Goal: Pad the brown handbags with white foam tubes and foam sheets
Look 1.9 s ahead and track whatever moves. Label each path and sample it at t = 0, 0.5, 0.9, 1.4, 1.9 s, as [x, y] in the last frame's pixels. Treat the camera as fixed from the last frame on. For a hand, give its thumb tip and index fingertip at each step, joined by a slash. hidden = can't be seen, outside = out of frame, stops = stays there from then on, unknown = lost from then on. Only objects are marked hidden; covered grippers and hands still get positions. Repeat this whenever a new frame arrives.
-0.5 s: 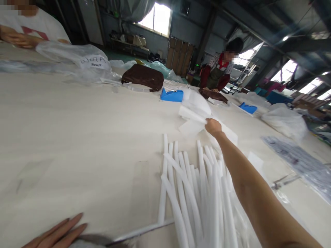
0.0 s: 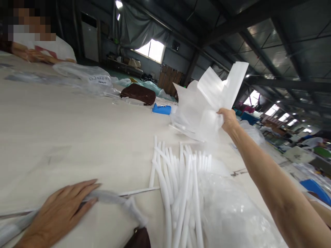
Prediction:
bunch of white foam sheets: [207, 102] [175, 121] [26, 206] [7, 198] hidden
white foam strip: hidden hidden hidden [164, 204] [172, 145]
left hand: [96, 198]/[100, 186] [126, 240]/[125, 159] outside outside unknown

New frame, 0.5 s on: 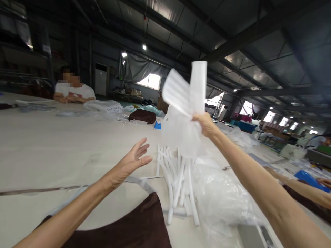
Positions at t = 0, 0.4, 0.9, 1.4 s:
bunch of white foam sheets: [166, 125] [122, 146] [98, 161] [48, 188]
white foam strip: hidden hidden [165, 174] [166, 136]
left hand: [149, 156]/[144, 141] [124, 177]/[118, 171] [94, 177]/[87, 167] [38, 198]/[39, 181]

